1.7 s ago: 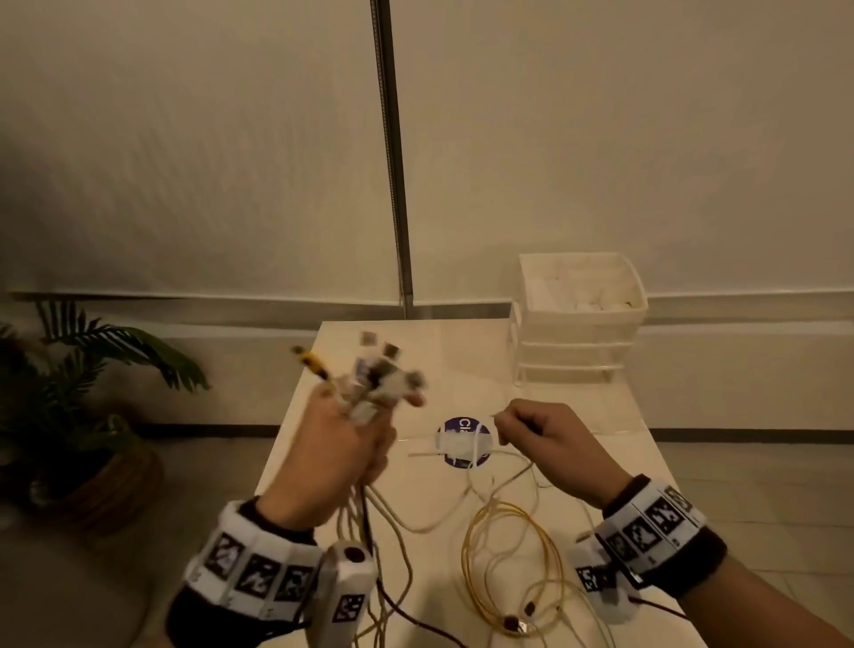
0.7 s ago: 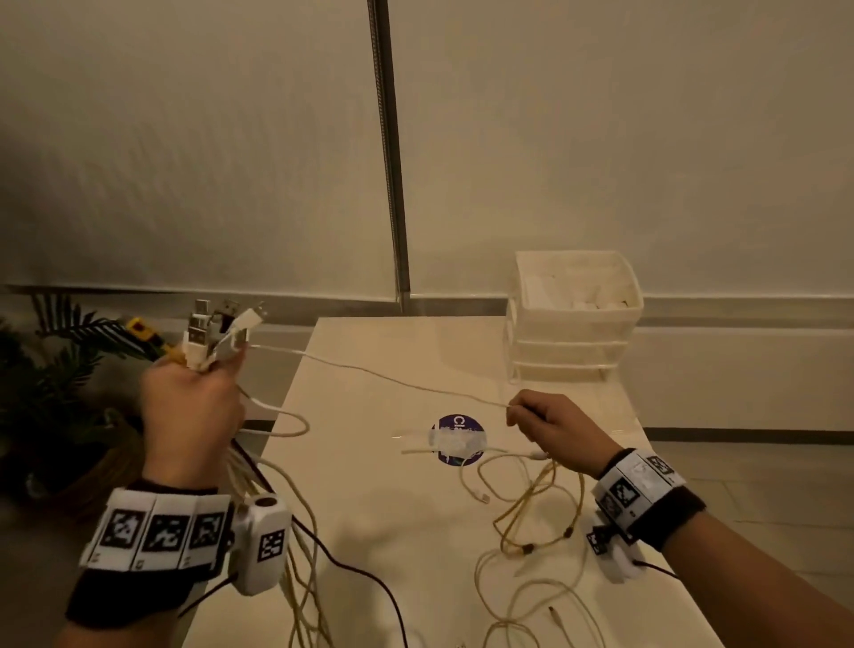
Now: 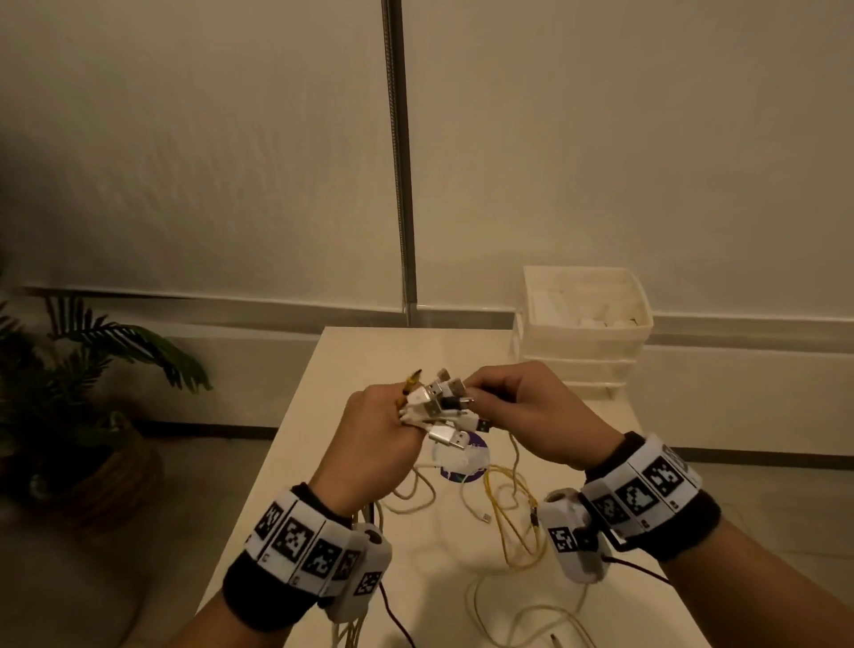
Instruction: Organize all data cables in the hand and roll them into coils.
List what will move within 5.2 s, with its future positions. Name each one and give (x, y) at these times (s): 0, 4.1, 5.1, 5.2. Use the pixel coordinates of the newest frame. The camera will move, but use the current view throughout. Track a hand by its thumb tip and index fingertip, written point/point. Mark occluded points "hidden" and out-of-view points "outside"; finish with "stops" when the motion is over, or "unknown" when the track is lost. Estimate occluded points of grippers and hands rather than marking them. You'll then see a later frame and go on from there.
bundle of data cables: (427, 421) (236, 499) (385, 399) (387, 400)
white USB cable: hidden (531, 458) (469, 450) (453, 411)
left hand: (416, 408)/(429, 433) (194, 506)/(234, 463) (403, 369)/(419, 393) (421, 365)/(444, 384)
right hand: (462, 393)/(452, 405) (494, 490)/(484, 465) (453, 366)/(444, 397) (439, 372)/(430, 408)

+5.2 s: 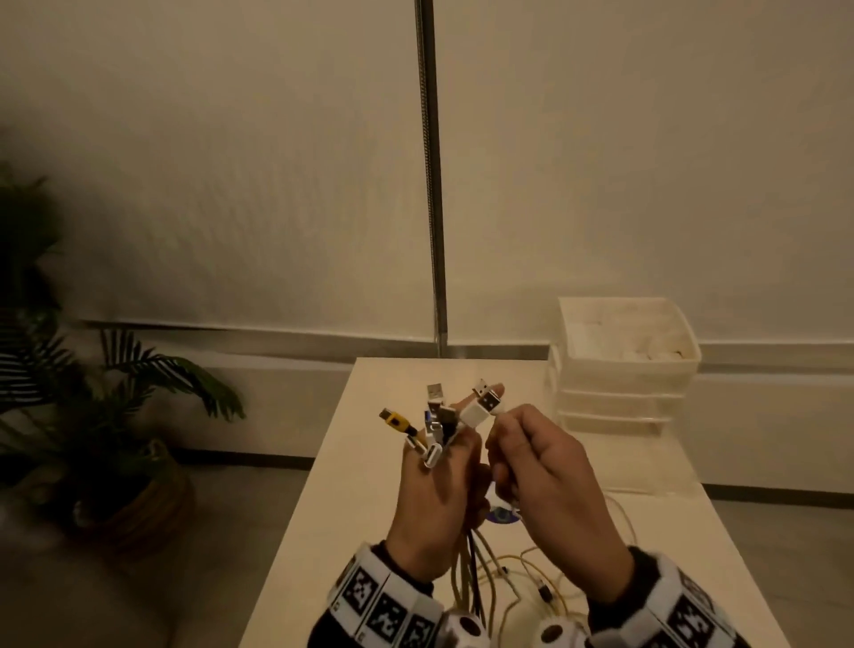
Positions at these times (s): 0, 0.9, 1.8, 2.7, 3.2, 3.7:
bundle of data cables: (444, 448) (456, 472) (459, 458) (469, 445) (435, 458) (425, 444)
white USB cable: (514, 461) (546, 487) (553, 506) (536, 530) (494, 472) (537, 480)
left hand: (478, 411)/(502, 431) (504, 454)/(499, 496) (518, 459)/(469, 485) (517, 414)/(543, 395) (430, 385)/(463, 428) (473, 414)/(495, 430)
right hand: (497, 420)/(489, 457) (502, 430)/(500, 431) (552, 416)/(520, 437) (511, 440)/(495, 439) (504, 484)/(496, 483) (550, 467)/(563, 499)

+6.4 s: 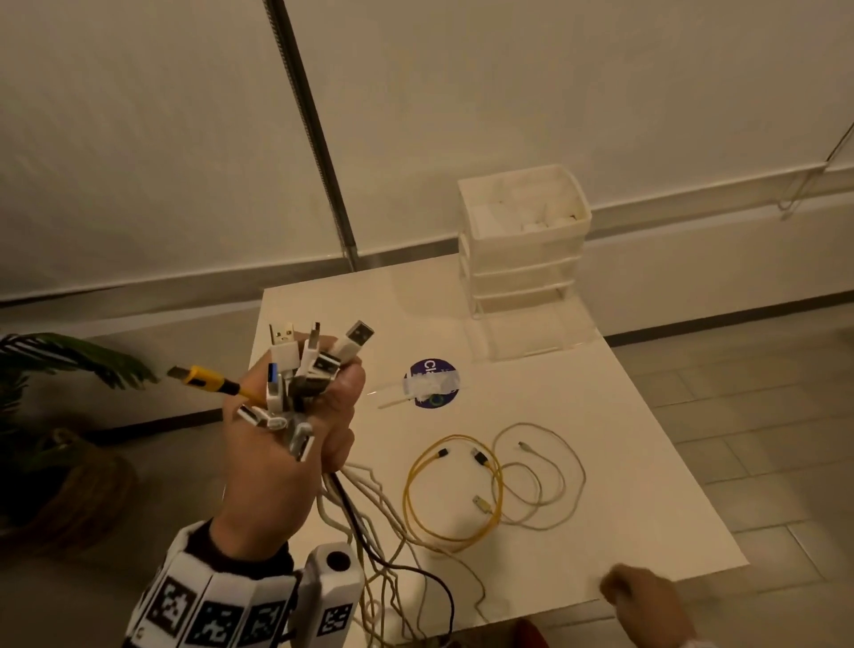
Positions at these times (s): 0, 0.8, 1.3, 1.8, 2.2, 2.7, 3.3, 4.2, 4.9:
bundle of data cables: hidden (259, 432) (306, 371) (369, 303) (363, 286) (295, 315) (389, 348) (224, 319) (267, 304)
yellow cable with black plugs: (452, 492) (448, 495) (459, 473) (503, 367) (457, 378) (395, 343) (421, 416) (414, 287) (431, 316)

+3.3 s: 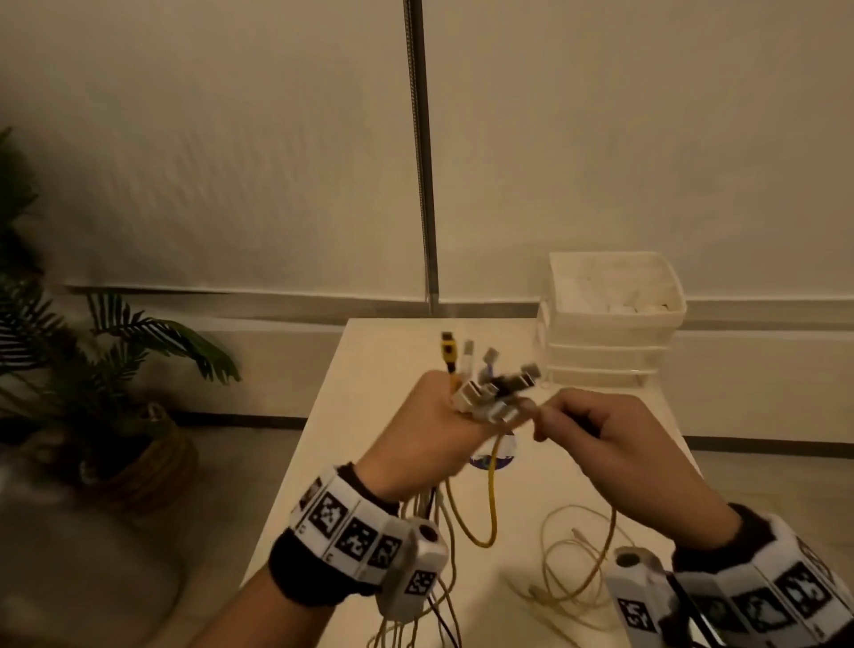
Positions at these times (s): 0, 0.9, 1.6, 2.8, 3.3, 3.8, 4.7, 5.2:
bundle of data cables: (474, 408) (346, 354) (374, 344) hidden hidden hidden (421, 393) (534, 344)
yellow cable with black plugs: (494, 481) (509, 358) (517, 386) hidden hidden hidden hidden hidden
off-white USB cable: (574, 568) (574, 568) (574, 568) (574, 568) (574, 568) (574, 568) (603, 556) (672, 432)
left hand: (522, 409)/(512, 423) (382, 329)/(377, 339) (389, 324)/(407, 330) unknown
right hand: (539, 411)/(537, 442) (594, 404)/(597, 448) (589, 421)/(579, 457) unknown

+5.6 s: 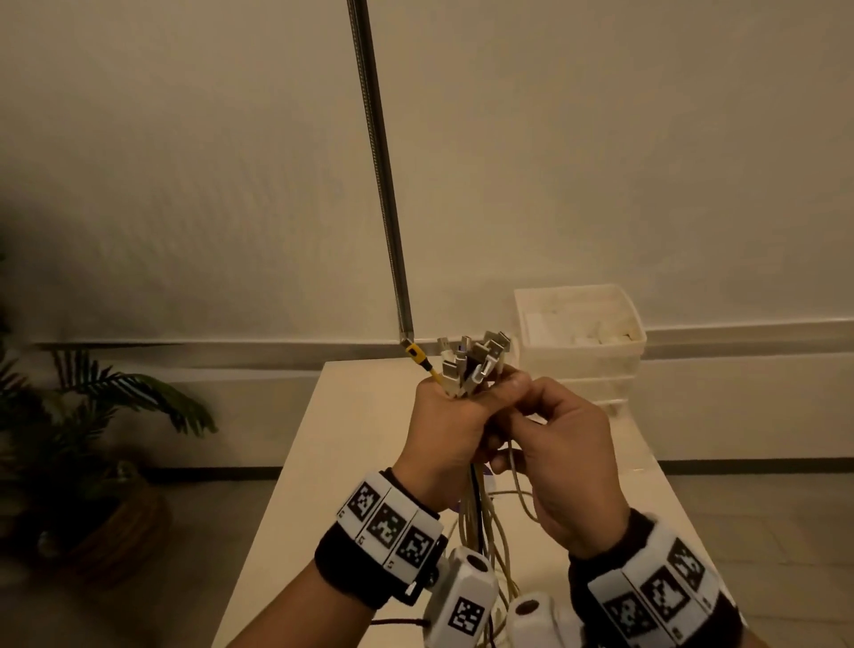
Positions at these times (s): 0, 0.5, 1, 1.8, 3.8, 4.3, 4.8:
bundle of data cables: (471, 387) (375, 401) (500, 440) (505, 443) hidden hidden hidden
off-white USB cable: (520, 488) (500, 462) (544, 537) (559, 543) hidden hidden hidden
left hand: (518, 379)/(522, 386) (357, 305)/(380, 350) (528, 442)/(525, 454) (498, 439)/(528, 435) unknown
right hand: (495, 405)/(491, 404) (518, 476)/(523, 512) (534, 427)/(536, 463) (541, 430)/(536, 463) unknown

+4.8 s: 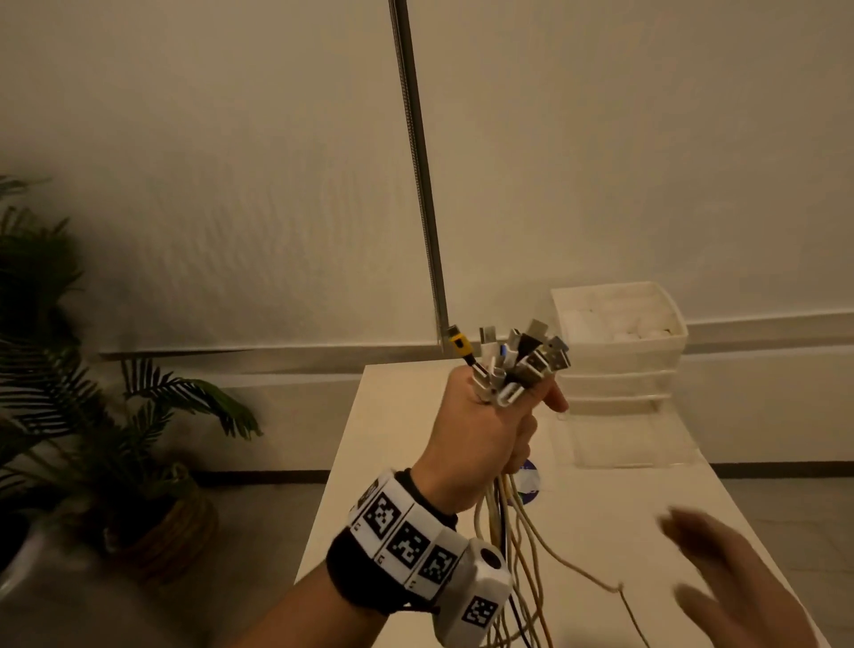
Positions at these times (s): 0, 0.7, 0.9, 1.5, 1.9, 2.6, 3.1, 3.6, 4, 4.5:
bundle of data cables: hidden (485, 463) (499, 475) (531, 453) (535, 455) (553, 410) (531, 411) (553, 431) (552, 391) (543, 431)

